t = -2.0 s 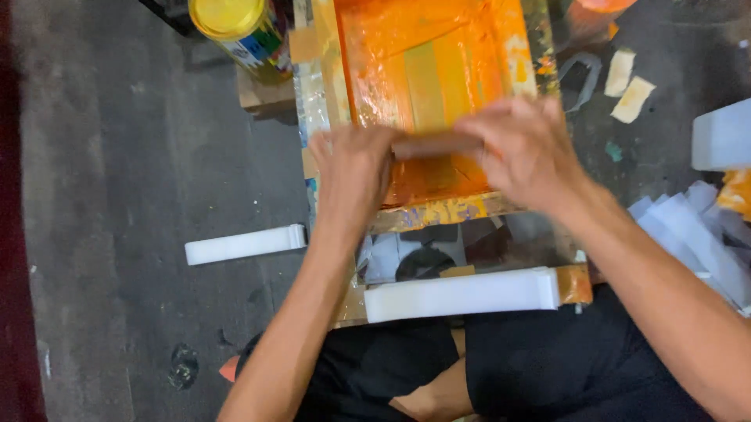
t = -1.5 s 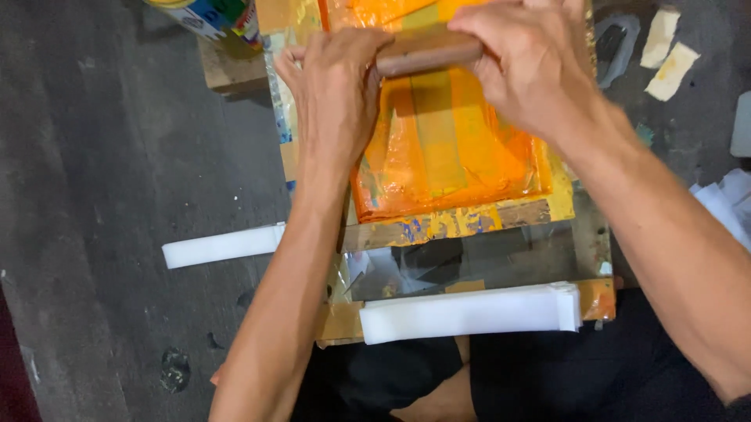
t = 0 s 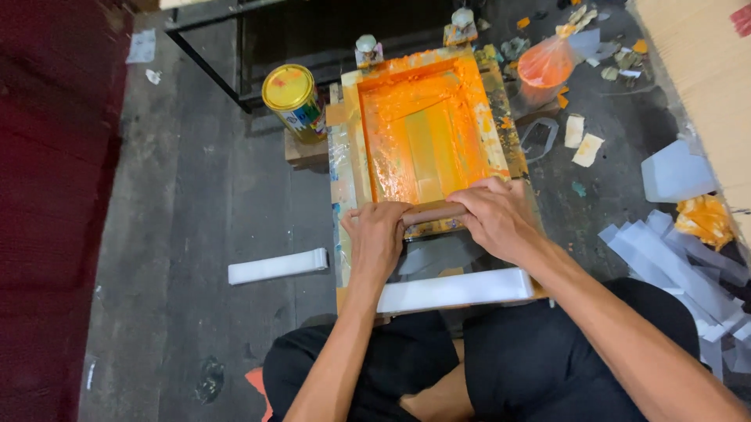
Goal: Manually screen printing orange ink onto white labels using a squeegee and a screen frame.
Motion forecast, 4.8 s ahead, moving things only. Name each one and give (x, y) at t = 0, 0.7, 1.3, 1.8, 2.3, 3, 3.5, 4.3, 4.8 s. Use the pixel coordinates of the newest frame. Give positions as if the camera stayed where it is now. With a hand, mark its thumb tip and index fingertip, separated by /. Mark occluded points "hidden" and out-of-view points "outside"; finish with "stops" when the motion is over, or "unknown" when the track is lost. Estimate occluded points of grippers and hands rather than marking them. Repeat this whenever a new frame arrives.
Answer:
wooden squeegee: (433, 212) (411, 113) (431, 205) (451, 199) (494, 161) (501, 146) stops
orange-inked wooden screen frame: (427, 141) (427, 141) (427, 141) (427, 141) (419, 139) (424, 119) (423, 112) (431, 128) (422, 133)
translucent white label strip: hidden hidden hidden hidden hidden (436, 216) (410, 285) (405, 296) (401, 242)
left hand: (402, 223)/(412, 210) (380, 114)/(388, 97) (401, 217)/(409, 200) (409, 216)/(377, 193) (406, 208)/(368, 188) (382, 208)/(312, 176) (379, 195)/(311, 158) (399, 223)/(347, 178) (370, 216)/(367, 198)
right hand: (457, 209)/(450, 206) (438, 106)/(423, 95) (458, 205)/(452, 200) (457, 207)/(463, 202) (490, 177)/(508, 186) (463, 258)/(461, 253) (474, 247)/(471, 250) (421, 270)/(424, 264) (422, 243)/(430, 186)

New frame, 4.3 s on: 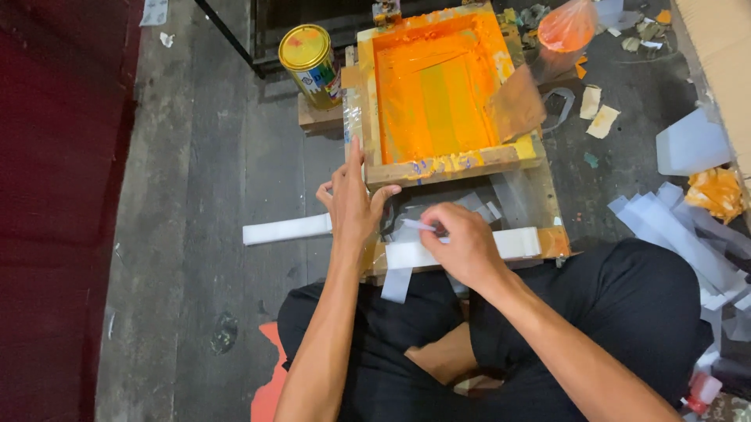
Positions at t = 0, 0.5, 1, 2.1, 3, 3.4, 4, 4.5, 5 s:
orange-inked wooden screen frame: (441, 96) (431, 100) (438, 95) (438, 95) (438, 95) (438, 95) (438, 105) (441, 80) (447, 55)
translucent white label strip: (402, 256) (402, 199) (277, 207) (275, 208) hidden hidden hidden hidden hidden
translucent white label strip: hidden hidden hidden hidden (451, 232) (467, 225) (486, 220) (469, 184) (447, 151)
left hand: (402, 186)/(353, 137) (374, 174)/(372, 159) (258, 221)/(255, 211) (244, 205)/(229, 203) (436, 241)/(425, 218) (459, 229)/(459, 225) (398, 206)/(375, 183) (375, 164)/(363, 157) (366, 119)/(350, 109)
right hand: (420, 232)/(423, 226) (423, 201)/(434, 146) (302, 181)/(302, 154) (306, 194)/(319, 192) (477, 217)/(475, 215) (477, 223)/(476, 222) (570, 209)/(547, 203) (525, 209)/(507, 188) (466, 219)/(452, 203)

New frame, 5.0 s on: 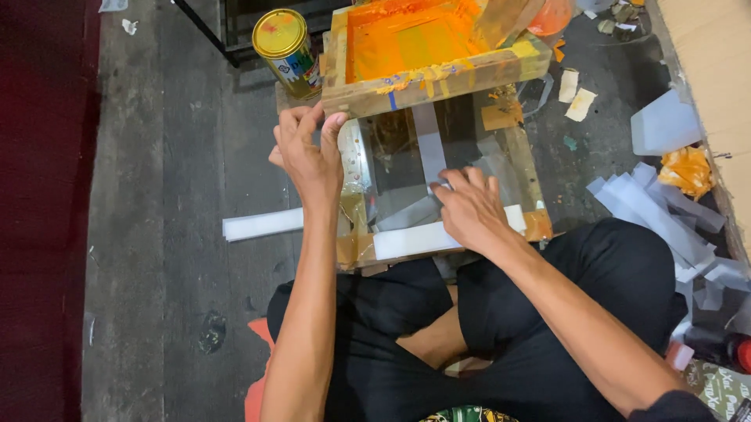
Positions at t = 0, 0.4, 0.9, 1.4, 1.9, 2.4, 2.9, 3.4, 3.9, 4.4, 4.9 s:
orange-inked wooden screen frame: (425, 45) (424, 40) (425, 41) (424, 41) (427, 53) (423, 95) stops
left hand: (346, 111)/(330, 101) (343, 107)/(326, 96) (343, 108)/(326, 99) (343, 107)/(327, 100) (348, 128)/(332, 118) (372, 194)/(358, 181) (433, 275)/(427, 231) (418, 244)/(409, 238) (414, 239)/(414, 226) (416, 266)/(412, 224) (417, 263)/(409, 229)
right hand: (449, 207)/(434, 192) (444, 195)/(428, 181) (443, 193)/(428, 181) (442, 198)/(430, 184) (460, 212)/(443, 198) (471, 242)/(458, 219) (481, 250)/(463, 225) (487, 243)/(493, 238) (483, 232)/(468, 217) (479, 257)/(471, 226) (476, 257)/(466, 219)

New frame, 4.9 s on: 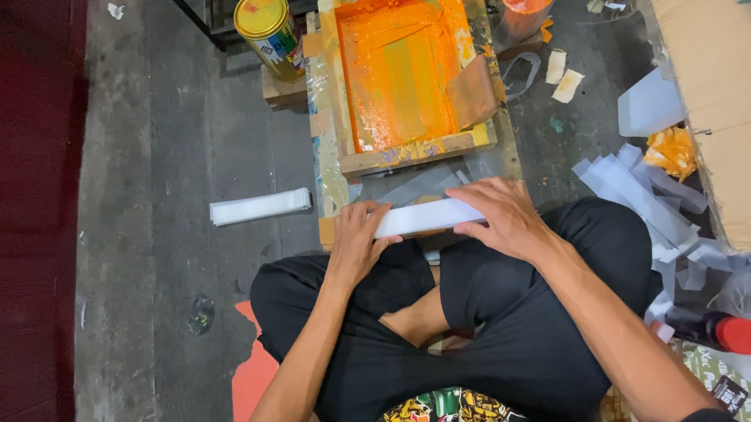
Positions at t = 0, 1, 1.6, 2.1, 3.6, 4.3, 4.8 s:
wooden squeegee: (472, 93) (460, 83) (391, 66) (404, 135) (393, 60) (406, 139) (407, 139)
left hand: (400, 237)/(391, 204) (355, 119)/(343, 103) (351, 56)/(352, 49) (374, 144)/(386, 121) (372, 66)/(371, 57) (389, 154)/(386, 151) (381, 145)/(388, 135)
right hand: (457, 228)/(446, 192) (457, 95)/(474, 93) (397, 72)/(392, 63) (415, 142)/(413, 135) (411, 60)/(408, 55) (421, 143)/(432, 139) (428, 137)/(420, 129)

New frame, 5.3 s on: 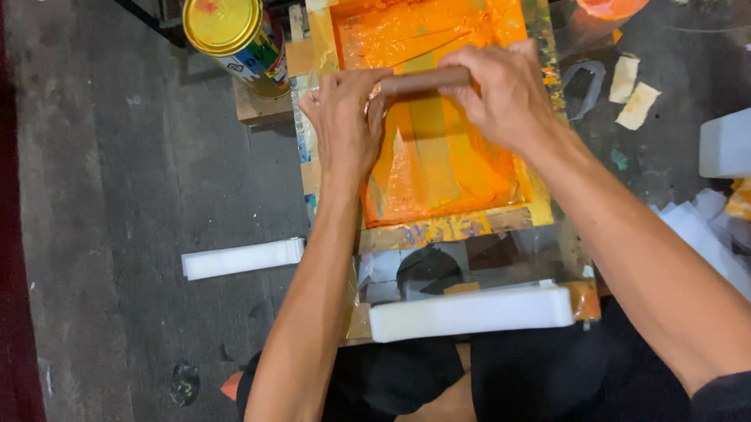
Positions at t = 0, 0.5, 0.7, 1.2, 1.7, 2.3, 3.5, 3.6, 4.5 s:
wooden squeegee: (425, 82) (442, 177) (451, 222) (452, 239) (442, 199) (418, 96) (453, 233) (453, 235) (421, 99)
left hand: (391, 93)/(390, 72) (399, 185)/(408, 181) (410, 237)/(420, 225) (421, 252)/(423, 244) (410, 214)/(409, 206) (381, 110)/(388, 87) (419, 247)/(422, 239) (419, 247)/(424, 238) (386, 111)/(391, 94)
right hand: (446, 84)/(446, 70) (474, 175)/(461, 163) (491, 224)/(478, 214) (473, 245)/(480, 243) (467, 207)/(476, 203) (451, 91)/(438, 84) (480, 237)/(480, 229) (478, 238)/(477, 229) (444, 94)/(443, 87)

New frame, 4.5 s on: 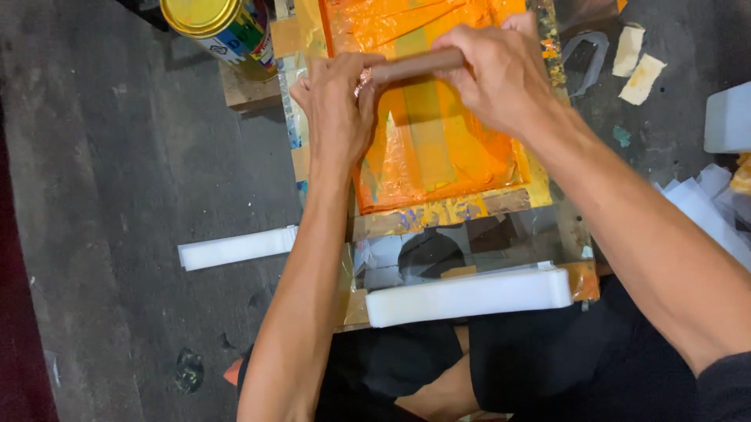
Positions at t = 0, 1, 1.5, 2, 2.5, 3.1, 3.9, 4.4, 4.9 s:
wooden squeegee: (415, 67) (452, 215) (449, 213) (418, 58) (437, 148) (456, 218) (450, 206) (424, 49) (440, 183)
left hand: (379, 81)/(383, 63) (418, 229)/(419, 221) (410, 219)/(422, 207) (378, 75)/(383, 52) (396, 162)/(405, 149) (422, 228)/(423, 222) (408, 215)/(421, 199) (385, 64)/(390, 47) (402, 197)/(415, 183)
right hand: (439, 62)/(437, 54) (478, 222)/(481, 216) (477, 212)/(471, 202) (438, 58)/(439, 48) (472, 144)/(453, 135) (483, 229)/(494, 228) (486, 203)/(473, 187) (447, 52)/(446, 36) (481, 186)/(464, 171)

